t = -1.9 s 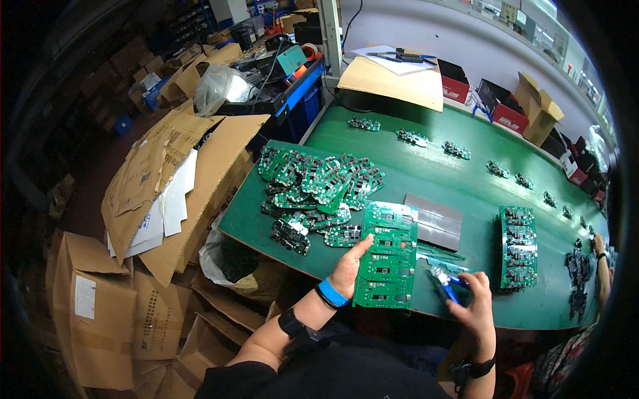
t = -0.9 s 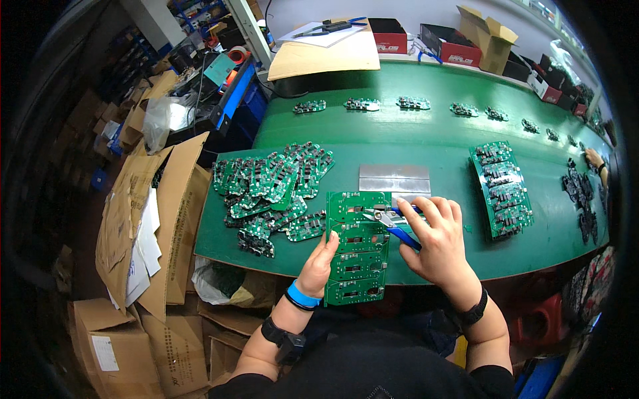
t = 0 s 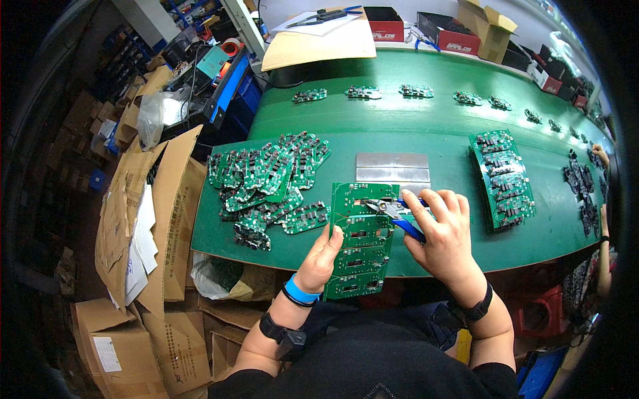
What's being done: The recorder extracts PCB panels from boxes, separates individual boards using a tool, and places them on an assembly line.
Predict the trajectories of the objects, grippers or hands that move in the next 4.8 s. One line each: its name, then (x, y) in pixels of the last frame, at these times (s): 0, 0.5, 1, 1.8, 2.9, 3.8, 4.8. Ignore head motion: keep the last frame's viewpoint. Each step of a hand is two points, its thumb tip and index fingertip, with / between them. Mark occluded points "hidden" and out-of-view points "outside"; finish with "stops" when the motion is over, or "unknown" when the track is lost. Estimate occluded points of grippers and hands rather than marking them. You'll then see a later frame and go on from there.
green PCB panel: (361, 240) (362, 245) (362, 245) (361, 245) (354, 229) hidden (341, 234)
blue-handled cutters: (401, 214) (407, 216) (405, 216) (407, 215) (399, 233) hidden (405, 220)
right hand: (412, 235)/(408, 193) (421, 233)/(414, 198) (419, 233)/(413, 194) (417, 233)/(413, 197) (411, 250)/(408, 210) unknown

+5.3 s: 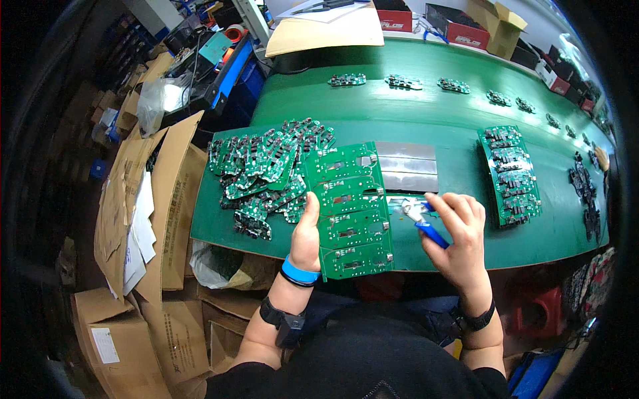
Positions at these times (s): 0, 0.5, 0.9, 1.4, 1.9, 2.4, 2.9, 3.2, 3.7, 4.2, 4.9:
green PCB panel: (350, 211) (351, 208) (351, 207) (351, 206) (350, 206) (338, 222) (348, 212) (344, 196) (344, 195) (345, 193) (335, 204)
blue-handled cutters: (422, 218) (390, 239) (390, 237) (390, 236) (389, 237) (412, 214) (423, 215) (396, 254) (389, 252) (388, 250) (415, 229)
left hand: (306, 191)/(352, 182) (316, 187)/(344, 173) (318, 187)/(345, 174) (315, 185)/(344, 171) (315, 185)/(344, 171) (305, 197)/(346, 185) (306, 188)/(351, 176) (309, 172)/(343, 162) (307, 170)/(342, 158) (309, 168)/(340, 156) (298, 182)/(337, 174)
right hand: (429, 232)/(436, 194) (405, 256)/(396, 216) (405, 255)/(396, 215) (405, 253)/(398, 214) (402, 255)/(397, 218) (417, 230)/(421, 199) (425, 228)/(433, 194) (410, 268)/(402, 230) (403, 267)/(397, 231) (404, 268)/(396, 229) (421, 246)/(424, 212)

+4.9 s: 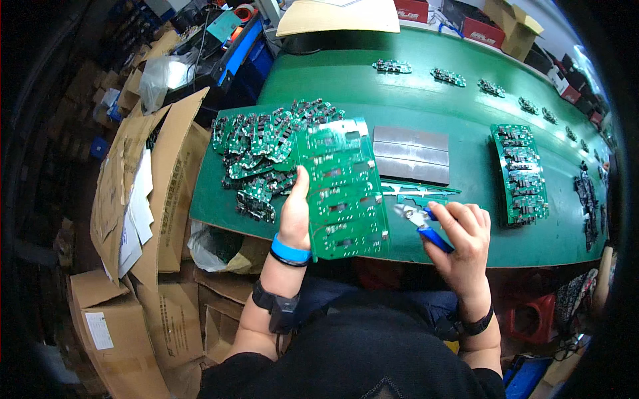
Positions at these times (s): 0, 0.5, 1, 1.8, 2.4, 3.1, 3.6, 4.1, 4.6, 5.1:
green PCB panel: (342, 190) (353, 219) (380, 235) (414, 122) (419, 132) (421, 134) (416, 124) (423, 151) (424, 151) (403, 120)
blue-handled cutters: (424, 221) (423, 217) (450, 232) (448, 226) (449, 231) stops
left hand: (304, 165)/(345, 159) (325, 189)/(366, 180) (352, 196)/(397, 199) (412, 119)/(420, 100) (420, 129)/(428, 116) (424, 134)/(429, 119) (431, 118)/(425, 102) (440, 123)/(434, 137) (442, 122)/(437, 134) (425, 99)/(407, 107)
right hand: (429, 239)/(435, 204) (423, 234)/(433, 198) (431, 240)/(440, 207) (420, 202)/(429, 204) (424, 197)/(431, 194) (436, 193)/(439, 192) (453, 181)/(456, 176) (451, 178)/(449, 183) (454, 182)/(451, 181) (463, 186)/(467, 174)

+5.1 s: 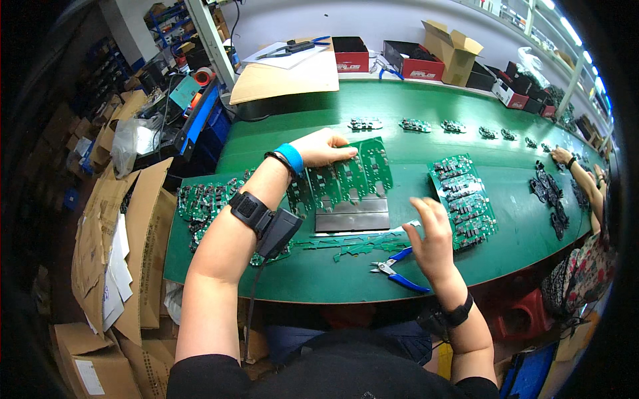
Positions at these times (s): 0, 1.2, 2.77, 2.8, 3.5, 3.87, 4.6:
green PCB panel: (342, 177) (344, 181) (376, 199) (377, 198) (339, 195) (247, 178) (231, 199)
left hand: (360, 153)/(345, 163) (340, 167)/(335, 163) (299, 112)/(303, 124) (315, 115)/(321, 128) (337, 209)/(334, 181) (250, 188)/(247, 169) (235, 185)/(226, 178)
right hand: (405, 225)/(408, 214) (361, 159)/(364, 155) (383, 200)/(378, 190) (385, 198)/(381, 188) (358, 198)/(361, 178) (369, 195)/(366, 196) (453, 212)/(466, 183)

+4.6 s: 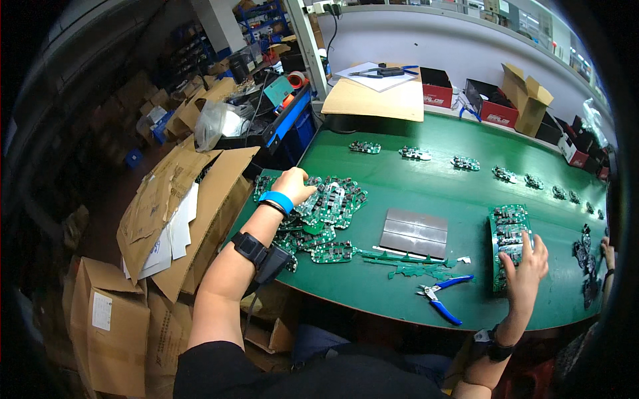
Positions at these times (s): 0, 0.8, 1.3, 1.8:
green PCB panel: (512, 247) (509, 243) (495, 230) (361, 249)
left hand: (314, 187)/(306, 179) (375, 249)/(375, 243) (409, 264)/(419, 242) (335, 235)/(361, 233)
right hand: (501, 259)/(519, 233) (501, 270)/(523, 243) (528, 259)/(524, 246) (431, 321)/(449, 281)

